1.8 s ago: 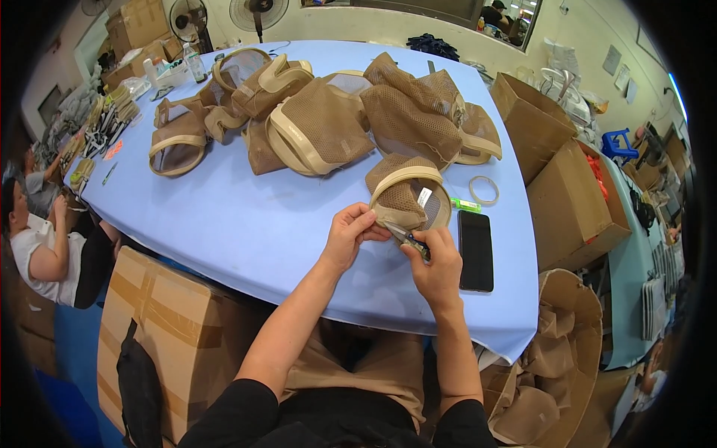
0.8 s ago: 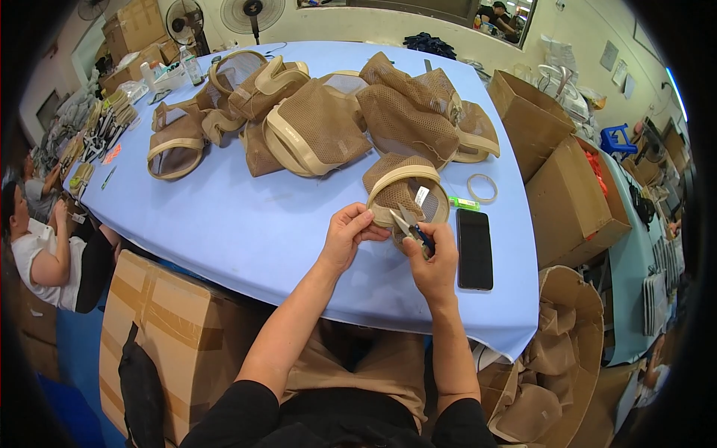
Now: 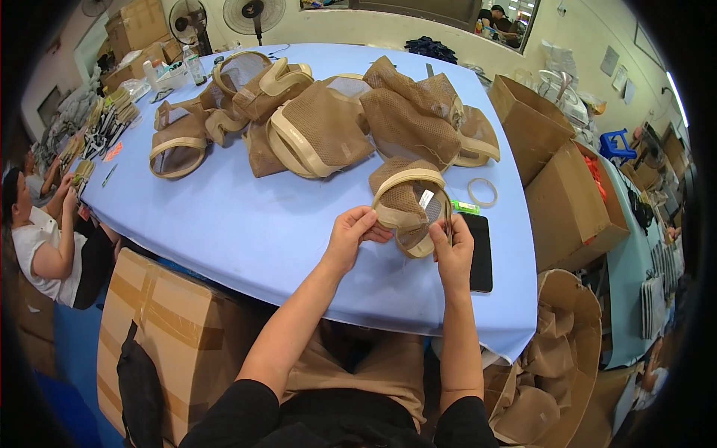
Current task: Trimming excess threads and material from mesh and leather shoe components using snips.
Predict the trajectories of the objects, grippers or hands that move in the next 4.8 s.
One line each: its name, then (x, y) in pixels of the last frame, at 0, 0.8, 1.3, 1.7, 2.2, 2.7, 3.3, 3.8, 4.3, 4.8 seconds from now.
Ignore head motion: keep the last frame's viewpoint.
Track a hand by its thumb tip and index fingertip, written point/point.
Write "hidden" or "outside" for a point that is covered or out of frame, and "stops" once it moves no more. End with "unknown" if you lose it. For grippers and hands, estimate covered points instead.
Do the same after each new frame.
thread snips: (448, 227) (456, 219) (457, 230) (452, 251) (449, 241) (449, 236) (447, 236) (445, 251) (421, 255) (483, 237)
tan mesh zipper pouch: (410, 205) (403, 203) (403, 204) (405, 199) (396, 209) (393, 215) (390, 218) (386, 197) (361, 196) (389, 229)
left hand: (372, 211)/(382, 219) (349, 200)/(372, 197) (363, 209)/(382, 207) (356, 208)/(377, 207) (363, 215)/(377, 200) (361, 217)/(374, 198) (367, 221)/(375, 198) (349, 208)/(343, 199) (310, 194)/(315, 177) (346, 207)/(354, 196)
right hand: (430, 226)/(433, 228) (442, 221)/(450, 214) (446, 229)/(455, 218) (442, 240)/(460, 225) (439, 233)/(451, 219) (436, 235)/(451, 217) (438, 232)/(448, 218) (435, 242)/(450, 232) (408, 249)/(432, 227) (474, 233)/(477, 213)

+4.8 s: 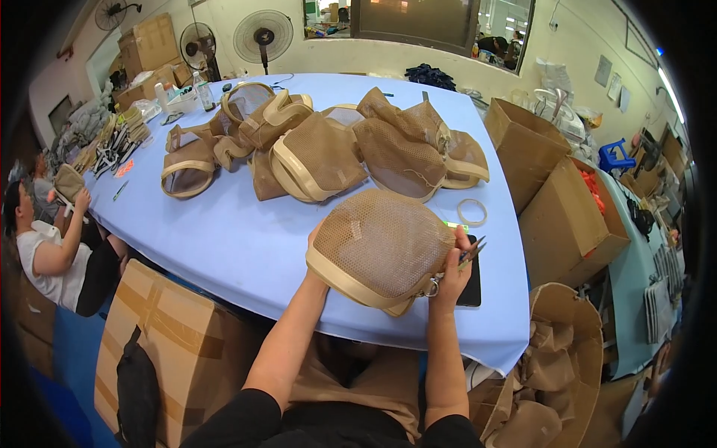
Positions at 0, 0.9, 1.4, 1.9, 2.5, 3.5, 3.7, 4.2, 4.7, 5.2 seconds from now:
thread snips: (468, 253) (434, 258) (432, 259) (411, 268) (404, 268) (440, 252) (434, 255) (435, 248) (413, 260) (410, 257)
tan mesh zipper pouch: (379, 248) (337, 241) (336, 253) (324, 250) (316, 236) (348, 245) (348, 231) (343, 252) (325, 276) (309, 289)
left hand: (339, 228)/(347, 218) (284, 242)/(286, 248) (341, 237)/(342, 215) (334, 243)/(342, 222) (316, 196)/(335, 184) (361, 286)/(365, 271) (360, 268)/(366, 257) (343, 321)/(352, 290) (360, 272)/(365, 252) (367, 301)/(365, 275)
right hand: (459, 249)/(463, 231) (409, 263)/(413, 253) (409, 271)/(410, 261) (390, 283)/(390, 273) (386, 281)/(389, 273) (419, 248)/(424, 246) (416, 251)/(419, 249) (418, 249)/(412, 246) (395, 272)/(391, 267) (391, 267)/(388, 269)

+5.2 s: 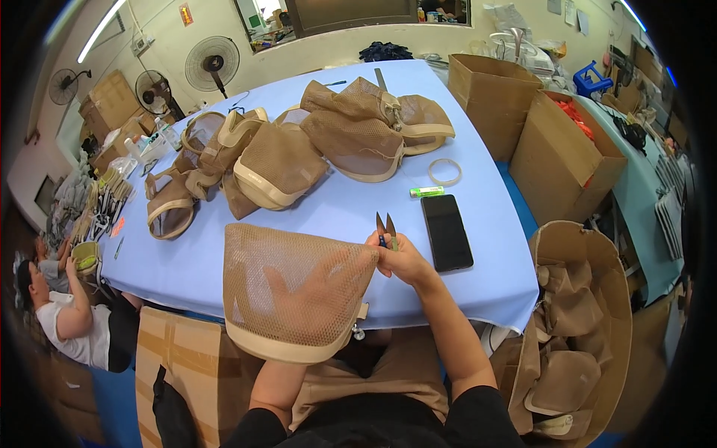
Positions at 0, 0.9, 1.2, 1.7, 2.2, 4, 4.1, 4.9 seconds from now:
thread snips: (387, 235) (417, 208) (405, 209) (391, 211) (400, 213) (412, 241) (405, 247) (374, 235)
tan mesh zipper pouch: (296, 290) (329, 241) (328, 232) (314, 235) (299, 238) (311, 239) (312, 239) (329, 248)
left hand: (354, 288)/(348, 264) (341, 298)/(342, 284) (320, 286)/(324, 269) unknown
right hand: (370, 250)/(368, 252) (410, 207)/(393, 217) (394, 212)/(383, 224) (385, 217)/(370, 224) (389, 219)/(378, 226) (390, 240)/(382, 242) (389, 247)/(381, 248) (378, 232)/(364, 219)

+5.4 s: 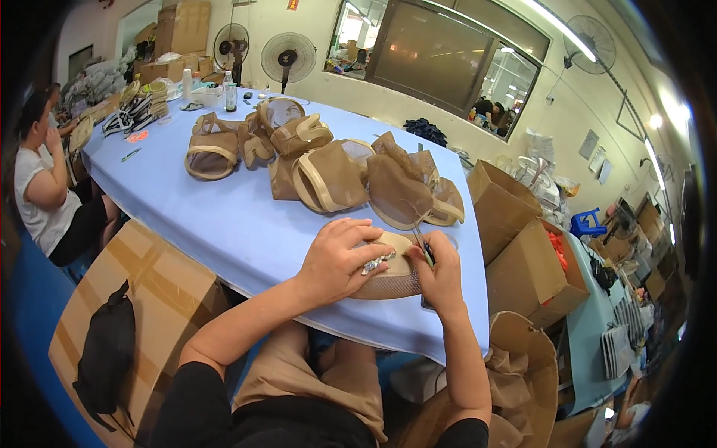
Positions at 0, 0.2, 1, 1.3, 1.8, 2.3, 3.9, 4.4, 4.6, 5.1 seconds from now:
thread snips: (426, 250) (434, 253) (446, 269) (437, 266) (473, 273) (450, 263) (458, 193) (425, 281) (435, 273) (420, 283)
tan mesh zipper pouch: (384, 267) (385, 273) (397, 269) (396, 274) (395, 282) (405, 285) (500, 386) stops
tan mesh zipper pouch: (399, 192) (399, 192) (399, 192) (399, 192) (399, 192) (399, 192) (403, 198) (360, 240) (365, 244) (358, 242)
left hand: (381, 269)/(390, 247) (380, 261)/(390, 250) (405, 242)/(410, 233) (410, 244)/(413, 237) (364, 221)/(375, 224) (377, 238)/(387, 242) (329, 232)/(331, 237) (304, 216)/(315, 214) (322, 227)/(323, 215) (315, 242)/(317, 219)
right hand: (410, 249)/(419, 247) (419, 254)/(426, 253) (422, 272)/(447, 243) (418, 275)/(435, 248) (454, 275)/(463, 262) (422, 264)/(436, 262) (443, 186)/(447, 189) (409, 278)/(403, 269) (421, 274)/(415, 267) (414, 274)/(411, 267)

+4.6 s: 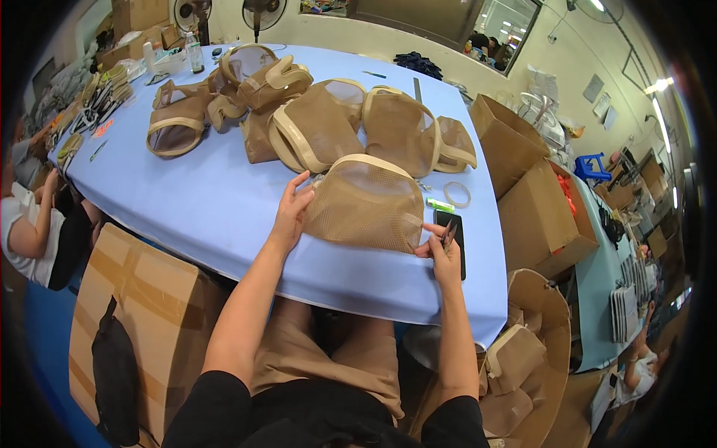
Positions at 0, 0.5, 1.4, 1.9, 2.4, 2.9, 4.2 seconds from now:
thread snips: (448, 235) (432, 247) (428, 247) (437, 250) (472, 233) (439, 259) (410, 255)
tan mesh zipper pouch: (364, 205) (357, 203) (350, 235) (361, 248) (402, 209) (385, 228) (356, 217)
left hand: (309, 193)/(309, 176) (304, 210)/(303, 181) (304, 212)/(315, 192) (314, 216)/(325, 199) (301, 187)/(312, 190) (346, 245)/(348, 228) (326, 252)/(328, 212)
right hand: (433, 236)/(424, 228) (425, 238)/(420, 229) (421, 241)/(423, 227) (423, 249)/(419, 244) (452, 228)/(449, 222) (424, 256)/(419, 250) (391, 254)/(390, 251)

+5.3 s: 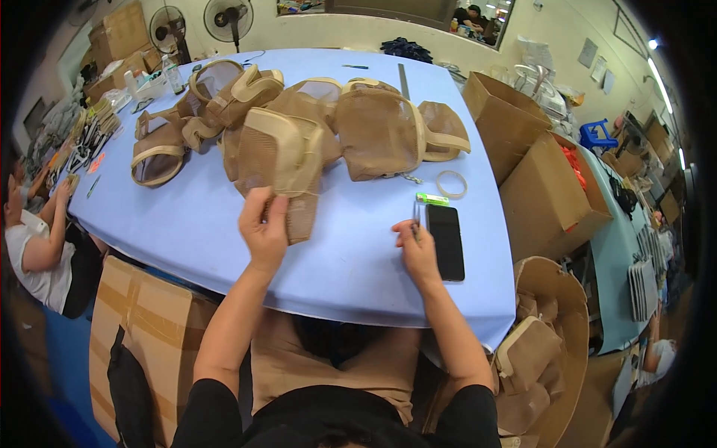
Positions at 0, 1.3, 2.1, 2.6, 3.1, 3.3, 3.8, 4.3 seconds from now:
thread snips: (416, 224) (419, 200) (377, 201) (376, 203) (376, 203) (376, 203) (376, 204) (386, 204)
tan mesh zipper pouch: (279, 170) (323, 195) stops
left hand: (286, 197)/(285, 192) (324, 206)/(334, 205) (321, 205)/(330, 202) (320, 206)/(329, 202) unknown
right hand: (404, 225)/(398, 231) (403, 195)/(413, 191) (378, 211)/(391, 198) (378, 211)/(391, 200) (378, 211)/(388, 201) (378, 212)/(388, 201) (378, 211)/(387, 202) (378, 213)/(395, 199)

